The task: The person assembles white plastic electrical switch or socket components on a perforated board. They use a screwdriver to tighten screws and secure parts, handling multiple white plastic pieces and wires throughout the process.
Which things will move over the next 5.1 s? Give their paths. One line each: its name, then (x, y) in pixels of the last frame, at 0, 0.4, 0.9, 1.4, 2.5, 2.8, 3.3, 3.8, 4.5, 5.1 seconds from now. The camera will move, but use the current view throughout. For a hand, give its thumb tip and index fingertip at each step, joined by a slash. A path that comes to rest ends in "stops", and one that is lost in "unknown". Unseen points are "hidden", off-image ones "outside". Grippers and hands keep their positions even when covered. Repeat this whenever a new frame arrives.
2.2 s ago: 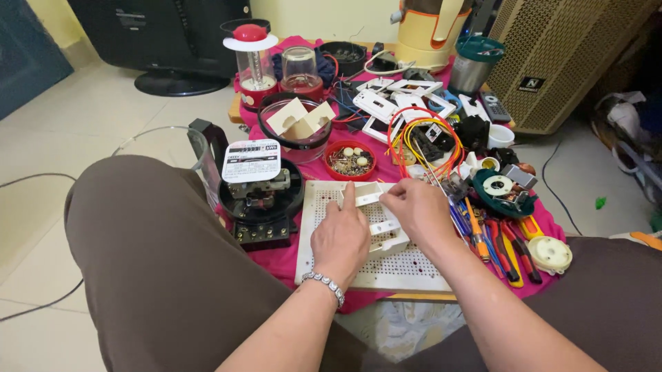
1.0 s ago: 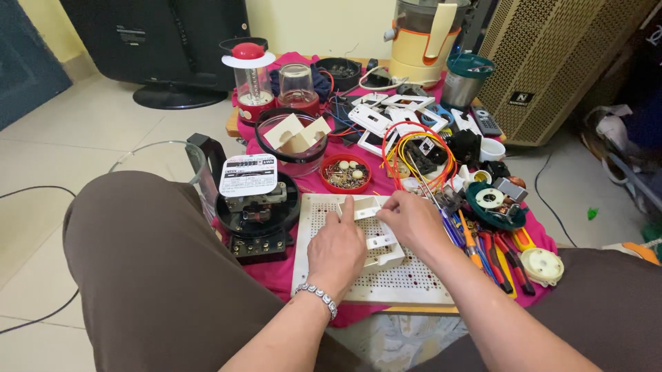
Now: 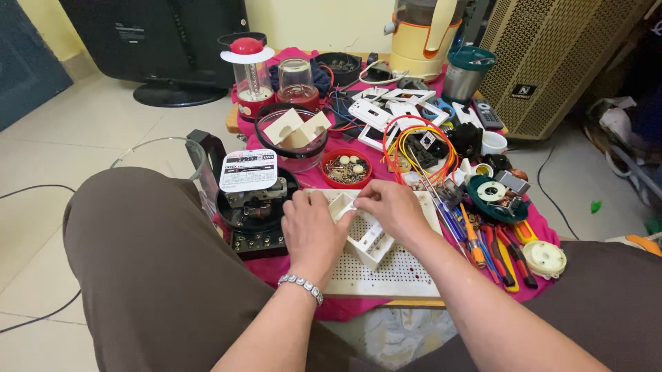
cream plastic mounting box: (360, 228) (358, 231) (364, 227) (376, 239) (371, 238) (369, 237) (372, 235) (373, 235) (372, 228) (363, 217)
left hand: (351, 213)/(324, 206) (348, 210)/(335, 191) (349, 211)/(329, 197) (366, 214)/(360, 217) (360, 215)/(355, 220) (359, 216)/(356, 220) (357, 215)/(351, 218) (360, 210)/(350, 217) (385, 214)/(365, 203) (382, 232)/(352, 198)
right hand: (358, 207)/(359, 201) (387, 233)/(391, 230) (388, 213)/(385, 211) (387, 213)/(386, 210) (380, 202)/(380, 201) (372, 201)/(374, 201) (391, 214)/(388, 204) (379, 208)/(378, 199) (375, 205)/(374, 198) (378, 205)/(376, 203)

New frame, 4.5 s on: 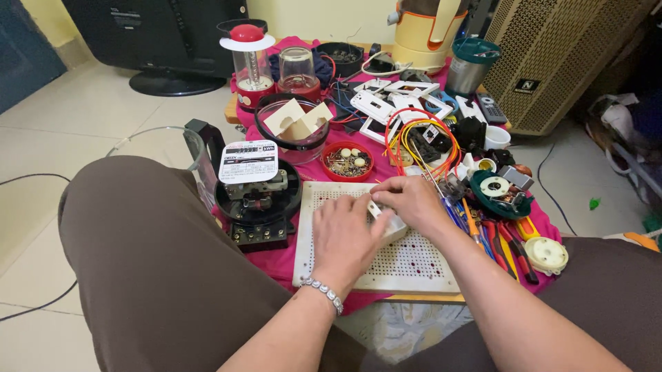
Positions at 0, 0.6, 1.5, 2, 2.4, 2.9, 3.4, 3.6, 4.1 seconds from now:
cream plastic mounting box: (374, 222) (365, 210) stops
left hand: (388, 208)/(368, 197) (385, 226)/(354, 191) (389, 224)/(355, 191) stops
right hand: (377, 199)/(376, 191) (380, 198)/(378, 196) (381, 185)/(382, 185) (377, 187)/(375, 184) (374, 190)/(372, 184) (371, 185)/(373, 181) (394, 201)/(396, 196) (392, 209)/(390, 200) (392, 204)/(391, 203)

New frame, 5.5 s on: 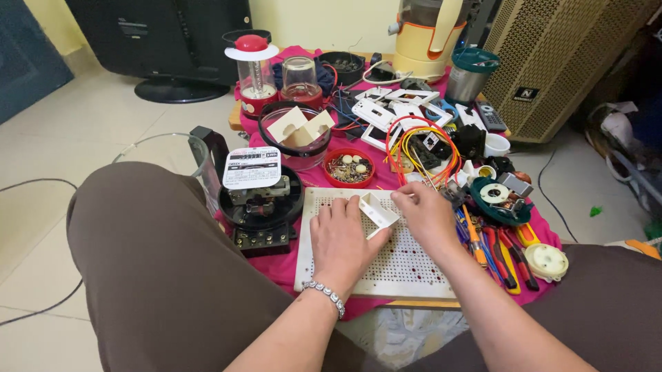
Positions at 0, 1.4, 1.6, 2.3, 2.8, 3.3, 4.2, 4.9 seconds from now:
cream plastic mounting box: (370, 217) (381, 220) (377, 220) (338, 168) (330, 134) (341, 68) (343, 78) (342, 113)
white switch plate and frame bunch: (374, 121) (374, 121) (374, 121) (374, 121) (374, 121) (374, 121) (374, 121) (348, 75)
small white wipe: hidden hidden hidden (406, 219) (396, 172) (388, 131) (392, 95) hidden
left hand: (390, 229)/(354, 198) (391, 231)/(357, 198) (392, 230)/(357, 198) (327, 162)/(337, 174) (301, 135)/(332, 140) (319, 112)/(341, 134) (351, 146)/(349, 147) (347, 160)/(346, 160)
right hand: (395, 198)/(396, 196) (392, 206)/(391, 198) (392, 214)/(390, 209) (388, 185)/(383, 193) (332, 185)/(349, 170) (382, 97)/(382, 106) (387, 97)/(392, 85) (381, 129)/(388, 105)

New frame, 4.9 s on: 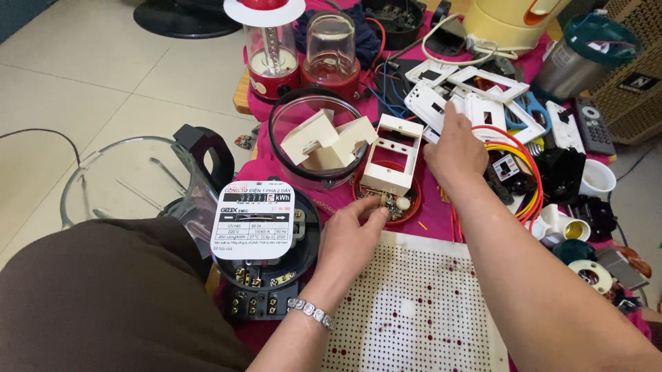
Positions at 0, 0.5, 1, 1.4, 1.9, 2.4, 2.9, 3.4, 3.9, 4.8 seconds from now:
white switch plate and frame bunch: (430, 112) (455, 98) (462, 166) (390, 197) (432, 299) (435, 288) (439, 297) (455, 288) (471, 279) (460, 276)
white switch plate and frame bunch: (493, 118) (493, 118) (493, 118) (493, 118) (493, 118) (484, 137) (560, 123) (451, 312) (451, 309) (435, 297)
white rectangular cover frame: (487, 84) (487, 84) (487, 84) (487, 84) (487, 84) (487, 84) (487, 84) (487, 84) (487, 84) (476, 115)
left hand: (383, 215)/(379, 205) (377, 227)/(372, 216) (387, 226)/(347, 181) (346, 203)/(349, 195) (404, 278)/(404, 265) (403, 265)/(404, 233) (402, 267)/(405, 233) (373, 220)/(380, 200) (417, 258)/(414, 248) (399, 249)/(399, 240)
right hand: (434, 147)/(450, 108) (456, 118)/(462, 113) (459, 175)/(450, 174) (446, 155)/(429, 152) (486, 139)/(518, 129) (464, 146)/(510, 143) (531, 123)/(536, 129) (440, 276)/(437, 274) (472, 135)/(477, 118) (460, 128)/(461, 132)

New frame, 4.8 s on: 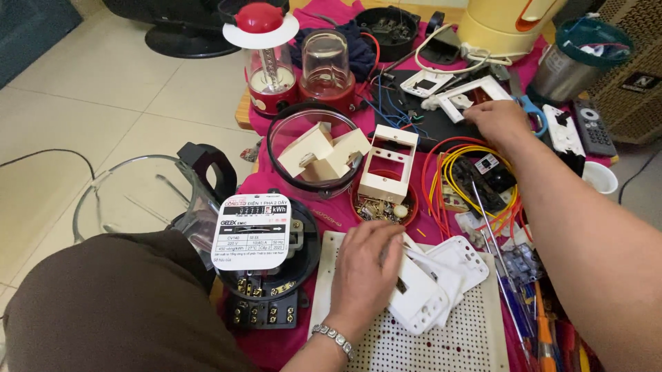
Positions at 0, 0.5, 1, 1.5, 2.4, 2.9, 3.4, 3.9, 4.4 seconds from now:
white switch plate and frame bunch: (451, 269) (452, 264) (465, 234) (462, 243) (436, 273) stops
white switch plate and frame bunch: (414, 289) (431, 272) (439, 230) (439, 226) (429, 267) stops
white rectangular cover frame: (474, 100) (462, 166) (448, 227) stops
white socket faceplate: (563, 129) (563, 129) (565, 120) (581, 107) outside outside outside outside outside
left hand: (399, 240)/(400, 232) (456, 294)/(432, 243) (475, 260)/(457, 208) (450, 257)/(440, 222) (392, 369)/(375, 295) (390, 359)/(371, 285) outside/(388, 302) (406, 367)/(385, 295) (414, 364)/(386, 285)
right hand: (468, 115)/(470, 119) (506, 161)/(498, 160) (548, 145)/(580, 146) (619, 101)/(623, 105) (417, 309)/(408, 282) (398, 330)/(388, 304) (395, 302)/(396, 294) (400, 303)/(393, 292) (400, 300)/(394, 281)

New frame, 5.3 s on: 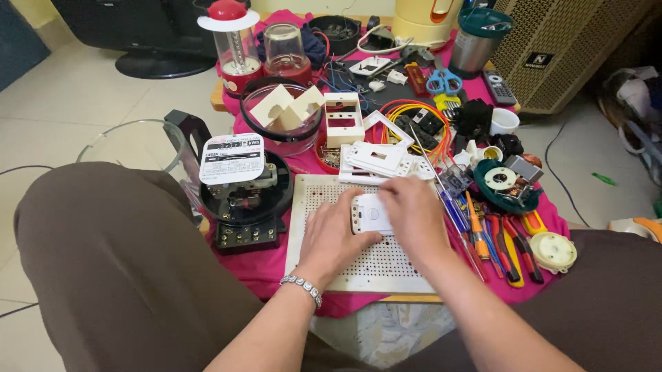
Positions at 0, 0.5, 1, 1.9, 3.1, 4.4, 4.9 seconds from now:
left hand: (376, 238)/(355, 193) (377, 234)/(356, 190) (379, 234)/(368, 189) stops
right hand: (382, 195)/(381, 190) (413, 193)/(416, 186) (414, 199)/(415, 192) (423, 201)/(424, 199) (422, 207)/(424, 209) (428, 236)/(427, 229) (425, 214)/(426, 206)

